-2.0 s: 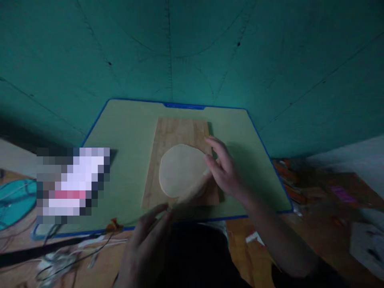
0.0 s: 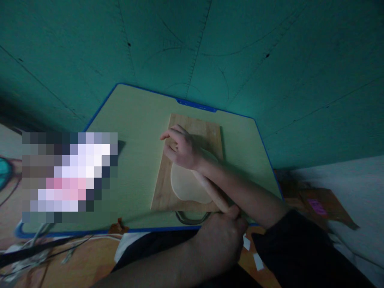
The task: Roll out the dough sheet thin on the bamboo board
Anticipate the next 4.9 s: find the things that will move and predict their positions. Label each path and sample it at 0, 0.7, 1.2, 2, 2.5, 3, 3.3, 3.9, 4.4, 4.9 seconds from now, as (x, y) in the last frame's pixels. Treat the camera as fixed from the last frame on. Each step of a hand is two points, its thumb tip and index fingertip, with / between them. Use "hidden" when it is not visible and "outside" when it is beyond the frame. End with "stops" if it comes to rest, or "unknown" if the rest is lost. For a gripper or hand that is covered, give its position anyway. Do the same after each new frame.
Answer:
wooden rolling pin: (206, 185) (205, 192) (204, 195) (200, 198) (201, 198) (206, 200) (198, 178) (184, 164) (180, 169) (180, 172)
left hand: (233, 237)/(240, 234) (230, 253)/(240, 248) (226, 264)/(238, 254) (208, 274)/(219, 264) (207, 269)/(214, 255) (214, 175)/(216, 176) (178, 153)/(179, 150) (162, 160)/(160, 162) (156, 168)/(160, 164) (165, 172)/(158, 175)
right hand: (166, 144)/(160, 142) (160, 148)/(155, 144) (159, 148)/(154, 145) (159, 142)/(154, 140) (173, 140)/(167, 134) (205, 221)/(210, 211) (222, 197)/(212, 189) (191, 137)/(193, 143) (191, 145)/(190, 134) (194, 153)/(191, 137)

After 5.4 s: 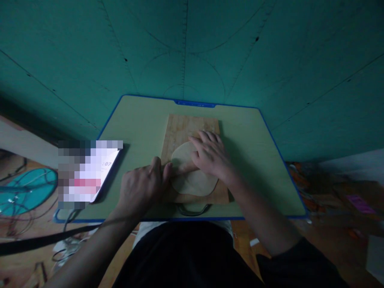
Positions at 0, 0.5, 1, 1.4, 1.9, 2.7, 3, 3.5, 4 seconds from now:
wooden rolling pin: (180, 169) (180, 173) (182, 173) (183, 180) (182, 191) (183, 194) (187, 181) (131, 151) (148, 154)
left hand: (169, 166)/(159, 172) (167, 173)/(159, 176) (172, 172)/(165, 171) (172, 189)/(165, 167) (176, 217)/(167, 189) (174, 232)/(169, 199) (178, 194)/(174, 169) (134, 167)/(141, 171) (147, 173)/(152, 175)
right hand: (194, 150)/(190, 138) (196, 153)/(191, 141) (198, 155)/(193, 144) (199, 167)/(196, 152) (198, 193)/(197, 173) (196, 210)/(200, 182) (192, 189)/(196, 167) (187, 182)/(190, 157) (185, 161)/(191, 145)

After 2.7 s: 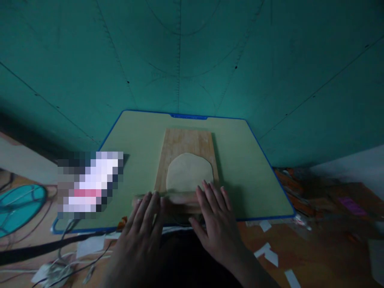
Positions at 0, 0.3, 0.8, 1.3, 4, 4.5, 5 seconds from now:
wooden rolling pin: (180, 198) (183, 188) (130, 158) (143, 160) (159, 158) stops
left hand: (171, 237)/(166, 203) (175, 199)/(171, 176) (135, 174)/(140, 179) (147, 180)/(150, 183) unknown
right hand: (192, 215)/(195, 187) (188, 194)/(191, 174) (184, 188)/(186, 164) (181, 169)/(186, 153) (191, 155)/(190, 159) (191, 155)/(190, 159) (193, 156)/(193, 160)

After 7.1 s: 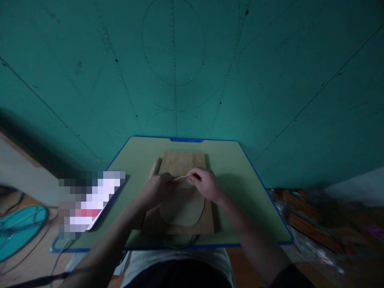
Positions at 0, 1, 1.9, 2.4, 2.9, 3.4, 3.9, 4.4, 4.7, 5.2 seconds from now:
round dough sheet: (182, 201) (183, 199) (184, 197) (184, 198) (184, 197) (183, 196) (184, 196) (189, 196) (192, 196) (205, 193)
left hand: (173, 183)/(171, 191) (179, 180)/(172, 186) (181, 175)/(174, 183) (182, 176)/(178, 182) (182, 174)/(177, 182) (174, 189)/(167, 194) (179, 185)/(172, 190) (189, 182)/(180, 187) (199, 177)/(190, 184) (219, 174)/(211, 183)
right hand: (187, 177)/(186, 180) (190, 185)/(192, 187) (188, 178)/(192, 183) (187, 178)/(193, 182) (189, 177)/(192, 180) (190, 186)/(193, 183) (190, 182)/(192, 180) (191, 183)/(189, 177) (194, 181)/(192, 178) (198, 178)/(197, 179)

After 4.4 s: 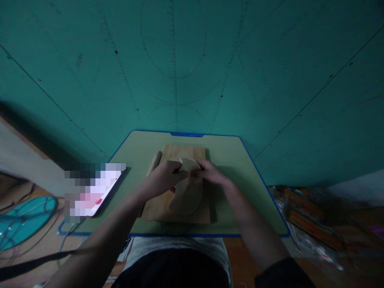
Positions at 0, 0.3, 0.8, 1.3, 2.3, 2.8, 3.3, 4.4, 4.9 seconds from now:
round dough sheet: (187, 188) (190, 188) (197, 186) (199, 169) (176, 152) (115, 162) (144, 170) (181, 171) (181, 171)
left hand: (187, 174)/(178, 179) (198, 169)/(188, 175) (217, 167)/(208, 174) (217, 142)/(206, 153) (181, 165)/(172, 147) (159, 154)/(162, 157) (164, 152)/(168, 158) (178, 168)/(175, 160) (179, 159)/(177, 159)
right hand: (190, 175)/(188, 170) (193, 174)/(191, 171) (197, 171)/(196, 172) unknown

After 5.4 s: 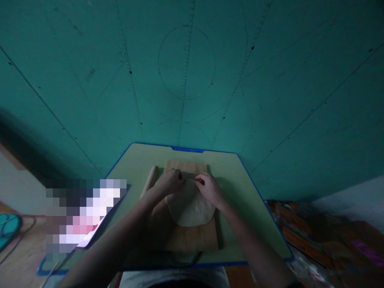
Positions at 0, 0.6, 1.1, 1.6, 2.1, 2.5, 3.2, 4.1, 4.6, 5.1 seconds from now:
wooden rolling pin: (146, 192) (146, 192) (146, 192) (143, 201) (173, 188) (187, 199) (178, 199) (184, 207) (170, 214) (163, 215)
round dough sheet: (191, 202) (187, 191) (187, 193) (181, 193) (181, 193) (181, 193) (181, 193) (181, 193) (181, 193) (185, 192)
left hand: (183, 180)/(181, 182) (177, 165)/(176, 167) (190, 202)/(184, 182) (143, 201)/(139, 197) (170, 194)/(175, 182) (198, 229)/(208, 204) (185, 244)/(192, 216) (207, 260)/(210, 226) (179, 264)/(184, 242) (161, 216)/(159, 194)
right hand: (196, 182)/(193, 182) (195, 171)/(194, 176) (190, 187)/(188, 175) (179, 200)/(180, 181) (200, 168)/(197, 156) (187, 172)/(181, 164) (164, 168)/(160, 162) (156, 174)/(154, 168) (146, 171)/(139, 167) (188, 178)/(189, 179)

